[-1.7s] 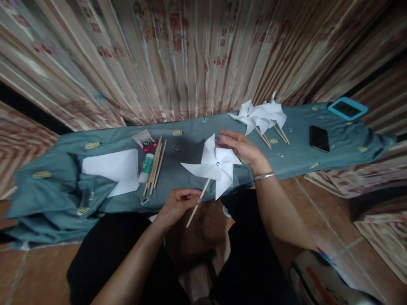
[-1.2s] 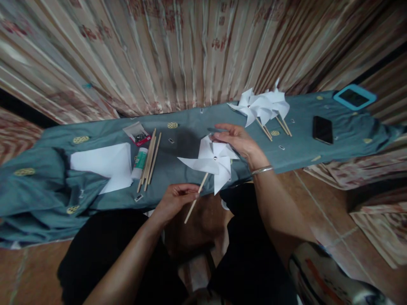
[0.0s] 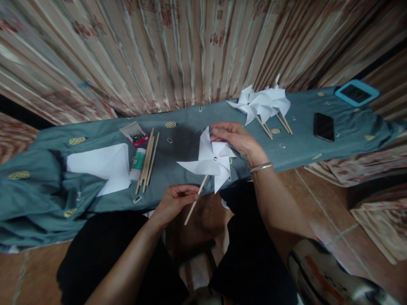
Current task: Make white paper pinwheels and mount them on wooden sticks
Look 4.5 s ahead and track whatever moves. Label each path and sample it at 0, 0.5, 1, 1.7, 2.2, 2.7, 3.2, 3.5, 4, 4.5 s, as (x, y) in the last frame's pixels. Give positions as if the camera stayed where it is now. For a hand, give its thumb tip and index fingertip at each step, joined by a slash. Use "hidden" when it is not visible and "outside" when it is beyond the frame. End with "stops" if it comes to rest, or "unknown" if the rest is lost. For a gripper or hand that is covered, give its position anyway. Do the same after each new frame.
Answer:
white paper pinwheel on a wooden stick: (214, 161) (216, 163) (194, 144) (180, 134) (183, 136) (192, 140) (216, 155) (213, 152) (208, 150) (201, 146)
left hand: (202, 197)/(202, 192) (204, 199)/(203, 194) (195, 183)/(192, 178) (189, 175)/(185, 169) (191, 176)/(186, 171) (195, 181)/(191, 175) (205, 193)/(204, 188) (203, 191)/(200, 185) (200, 189)/(198, 183) (199, 185)/(196, 180)
right hand: (209, 132)/(210, 130) (207, 136)/(207, 130) (215, 138)/(211, 140) (186, 158)/(194, 164) (196, 152)/(201, 156) (222, 126)/(222, 122) (228, 122)/(228, 112) (225, 124)/(226, 122) (225, 130)/(223, 126) (218, 143)/(216, 135)

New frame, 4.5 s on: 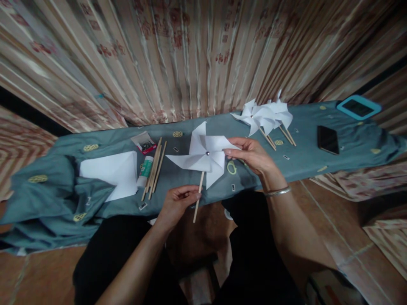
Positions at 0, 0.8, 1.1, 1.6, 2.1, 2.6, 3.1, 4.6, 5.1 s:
white paper pinwheel on a wooden stick: (207, 156) (203, 154) (204, 154) (198, 152) (195, 150) (196, 150) (193, 149) (194, 149) (206, 155)
left hand: (204, 194)/(201, 188) (204, 193)/(200, 186) (205, 192)/(200, 186) (203, 190)/(199, 184) (200, 189)/(196, 183) (201, 189)/(197, 184) (198, 188)/(195, 183) (198, 190)/(197, 187) (205, 195)/(204, 194)
right hand: (224, 154)/(222, 146) (217, 156)/(220, 151) (216, 155)/(220, 152) (209, 155)/(210, 154) (199, 164)/(203, 165) (194, 168)/(198, 165) (223, 142)/(223, 150) (235, 135)/(233, 136) (219, 141)/(217, 141)

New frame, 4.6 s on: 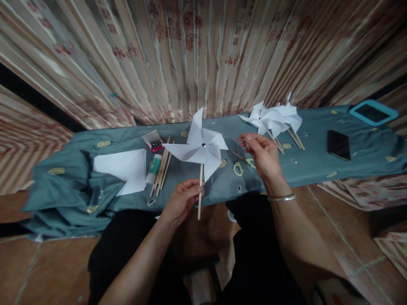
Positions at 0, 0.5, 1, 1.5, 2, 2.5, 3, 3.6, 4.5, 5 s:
white paper pinwheel on a wooden stick: (203, 148) (215, 155) (213, 155) (215, 156) (218, 157) (217, 157) (215, 156) (214, 154) (206, 153) (202, 153)
left hand: (207, 188)/(204, 186) (213, 194)/(211, 193) (213, 194)/(213, 189) (214, 195)/(213, 189) (215, 197)/(213, 190) (215, 197)/(214, 193) (215, 197)/(215, 190) (215, 197)/(214, 189) (213, 193)/(212, 186) (211, 192)/(211, 184)
right hand: (245, 136)/(242, 137) (228, 141)/(225, 142) (227, 145)/(226, 145) (226, 146)/(227, 146) (228, 144)/(228, 146) (226, 146)/(228, 148) (225, 147)/(226, 148) (223, 147)/(224, 149) (218, 156)/(223, 160) (213, 161)/(218, 167)

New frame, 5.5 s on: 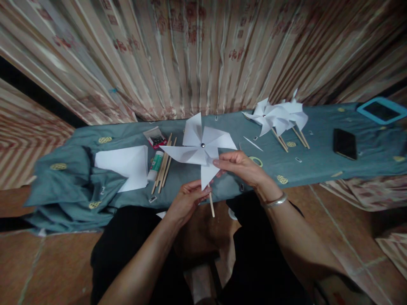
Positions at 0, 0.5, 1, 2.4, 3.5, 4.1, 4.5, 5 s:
white paper pinwheel on a wooden stick: (203, 148) (202, 147) (215, 152) (218, 155) (212, 152) (208, 152) (207, 151) (205, 150)
left hand: (214, 190)/(213, 183) (211, 188)/(210, 181) (216, 194)/(216, 188) (219, 198)/(218, 192) (216, 193)/(216, 187) stops
right hand: (213, 163)/(216, 171) (210, 168)/(217, 177) (244, 133)/(233, 139) (229, 148)/(228, 151) (222, 153)/(227, 162) (216, 158)/(226, 168) (216, 156)/(221, 166) (211, 160)/(216, 172)

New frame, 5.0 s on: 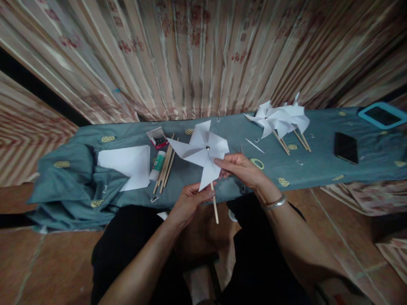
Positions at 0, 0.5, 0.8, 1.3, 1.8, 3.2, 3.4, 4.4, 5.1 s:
white paper pinwheel on a wooden stick: (208, 151) (209, 152) (205, 149) (221, 157) (221, 157) (209, 152) (207, 152) (205, 151) (199, 148)
left hand: (219, 193)/(217, 185) (220, 192)/(218, 185) (215, 189)/(213, 182) (224, 200)/(222, 191) (223, 199)/(222, 191) (218, 191)/(216, 182) (217, 190)/(215, 181) (217, 190)/(215, 181) (213, 185)/(211, 176)
right hand: (214, 160)/(219, 172) (210, 165)/(216, 179) (224, 159)/(226, 170) (232, 143)/(228, 154) (228, 149)/(229, 156) (227, 152)/(229, 158) (224, 154)/(225, 159) (214, 161)/(217, 170) (208, 171)/(212, 178)

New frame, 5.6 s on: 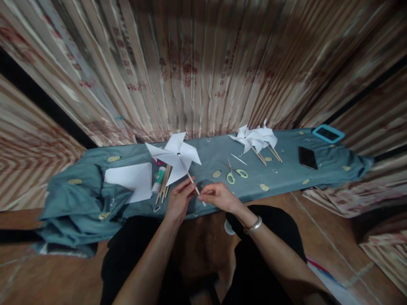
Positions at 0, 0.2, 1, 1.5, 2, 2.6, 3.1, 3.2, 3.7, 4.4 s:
white paper pinwheel on a wooden stick: (179, 156) (188, 154) (245, 137) (243, 140) stops
square sheet of white paper: (135, 180) (135, 180) (135, 180) (135, 180) (132, 178) (132, 180) (132, 182) (132, 182) (119, 178) (200, 182)
left hand: (198, 184)/(194, 178) (199, 185)/(196, 179) (200, 190)/(197, 184) (195, 196)/(192, 189) (147, 195)/(149, 191) (142, 195)/(147, 193) (138, 193)/(137, 194) (136, 192)/(134, 194) (108, 181)/(102, 182) (211, 205)/(210, 192)
right hand: (195, 199)/(200, 201) (199, 197)/(203, 200) (256, 157)/(260, 158) (251, 160)/(254, 159) (192, 194)/(191, 183) (192, 195)/(191, 184) (191, 194)/(190, 184) (192, 193)/(190, 184) (193, 192)/(192, 183) (213, 198)/(206, 196)

